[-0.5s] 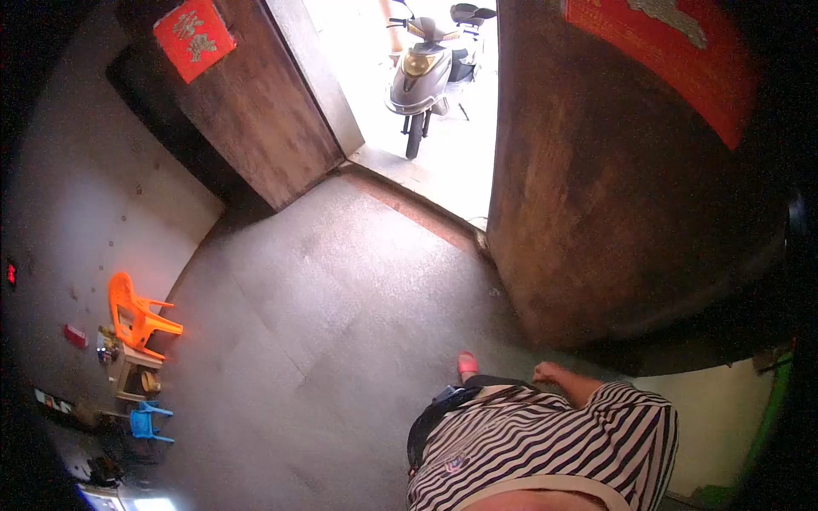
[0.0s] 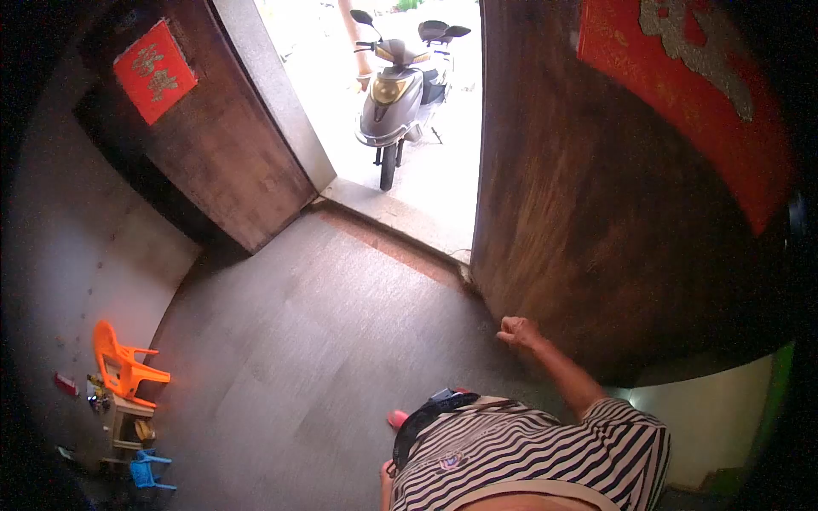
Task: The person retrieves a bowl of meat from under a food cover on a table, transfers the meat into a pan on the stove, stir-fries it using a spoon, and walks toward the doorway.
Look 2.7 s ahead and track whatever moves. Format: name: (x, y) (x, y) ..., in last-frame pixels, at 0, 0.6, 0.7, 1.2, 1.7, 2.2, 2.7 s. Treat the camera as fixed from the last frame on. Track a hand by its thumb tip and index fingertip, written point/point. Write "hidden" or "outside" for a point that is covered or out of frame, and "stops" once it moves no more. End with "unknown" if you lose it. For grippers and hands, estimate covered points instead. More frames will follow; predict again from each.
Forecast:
left hand: (395, 460)/(397, 464) (346, 398)/(345, 400) (331, 388)/(334, 390) (338, 368)/(340, 368) (339, 362)/(343, 363) (342, 352)/(344, 355) (342, 352)/(345, 355)
right hand: (498, 336)/(505, 331) (584, 98)/(579, 72) (594, 65)/(585, 35) (595, 49)/(585, 21) (600, 49)/(591, 18) stops

